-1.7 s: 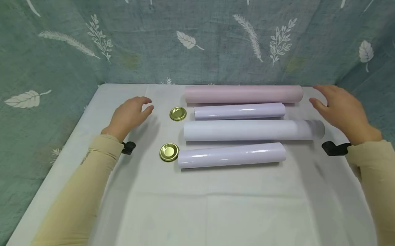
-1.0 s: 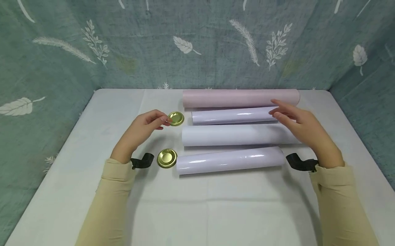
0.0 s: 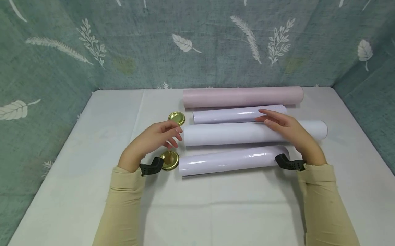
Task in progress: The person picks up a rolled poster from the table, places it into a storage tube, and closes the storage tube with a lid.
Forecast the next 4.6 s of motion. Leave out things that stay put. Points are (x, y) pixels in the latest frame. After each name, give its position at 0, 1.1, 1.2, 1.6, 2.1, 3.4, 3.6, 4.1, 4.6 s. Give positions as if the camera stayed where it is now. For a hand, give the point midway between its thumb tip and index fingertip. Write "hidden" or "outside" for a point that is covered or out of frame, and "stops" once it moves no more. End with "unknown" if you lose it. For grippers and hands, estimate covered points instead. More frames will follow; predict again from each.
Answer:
glossy lavender rolled poster: (234, 160) (233, 157) (233, 158) (233, 157) (227, 153) (182, 135) (176, 134) (172, 139) (160, 135)
left hand: (173, 132) (193, 153) (193, 154) (193, 158) (188, 149) (137, 106) (132, 104) (126, 105) (111, 104)
right hand: (255, 117) (243, 129) (243, 129) (243, 129) (243, 129) (242, 132) (241, 132) (236, 133) (233, 134)

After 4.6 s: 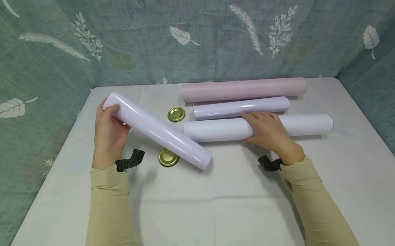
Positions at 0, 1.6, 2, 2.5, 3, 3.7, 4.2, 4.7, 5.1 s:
glossy lavender rolled poster: (159, 131) hidden (132, 119) (136, 120) (137, 122) (137, 117) (135, 117) (138, 108) (138, 103)
white storage tube: (257, 128) (261, 123) (261, 123) (261, 122) (259, 122) (258, 120) stops
right hand: (234, 129) (239, 125) (241, 124) (242, 123) (240, 124) (238, 123) (237, 123) (238, 121) (239, 120)

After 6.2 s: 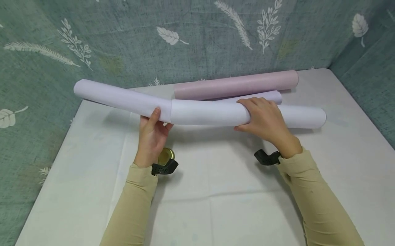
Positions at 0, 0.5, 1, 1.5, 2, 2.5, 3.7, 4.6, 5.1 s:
glossy lavender rolled poster: (125, 100) (120, 99) (125, 98) (125, 104) (125, 109) (125, 113) (135, 122) (138, 124) (139, 125)
white storage tube: (249, 115) (250, 117) (250, 118) (250, 121) (250, 122) (249, 124) (248, 128) stops
left hand: (149, 105) (147, 104) (146, 106) (147, 109) (149, 114) (137, 112) (118, 113) (108, 115) (96, 117)
right hand: (230, 117) (229, 119) (228, 121) (227, 122) (227, 123) (225, 126) (223, 129) (222, 119) (224, 120)

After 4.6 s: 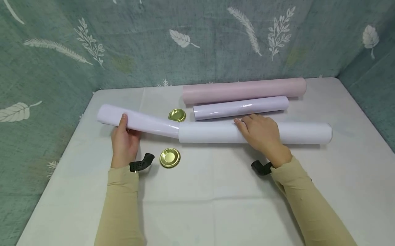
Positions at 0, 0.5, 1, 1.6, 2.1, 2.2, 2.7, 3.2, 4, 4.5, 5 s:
glossy lavender rolled poster: (147, 123) (148, 125) (151, 125) (154, 126) (159, 128) (161, 128) (165, 129) stops
left hand: (119, 114) (107, 115) (107, 117) (106, 117) (109, 117) (111, 118) (112, 117) (119, 116) (138, 118) (140, 119) (141, 120)

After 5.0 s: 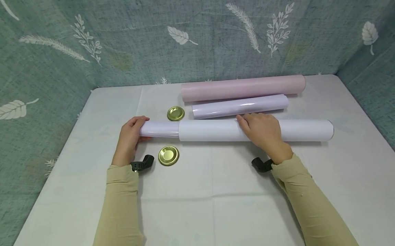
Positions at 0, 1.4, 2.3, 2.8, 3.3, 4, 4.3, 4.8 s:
glossy lavender rolled poster: (163, 129) (164, 129) (166, 130) (168, 130) (170, 131) (173, 132) (175, 134) (177, 134)
left hand: (140, 118) (144, 117) (150, 122) (153, 127) (156, 129) (161, 130) (164, 131) (168, 132)

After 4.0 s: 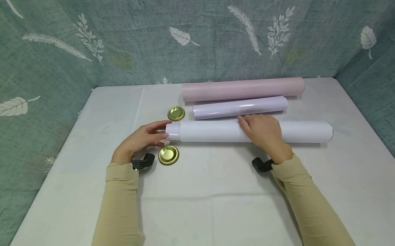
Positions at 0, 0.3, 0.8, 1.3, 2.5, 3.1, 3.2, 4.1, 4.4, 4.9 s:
round gold metal lid: (169, 154) (169, 154) (169, 154) (169, 154) (169, 154) (169, 154) (169, 154) (168, 151) (168, 146) (167, 142)
left hand: (161, 129) (164, 131) (168, 132) (171, 131) (174, 131) (166, 134) (165, 138) (163, 143) (162, 138) (162, 133)

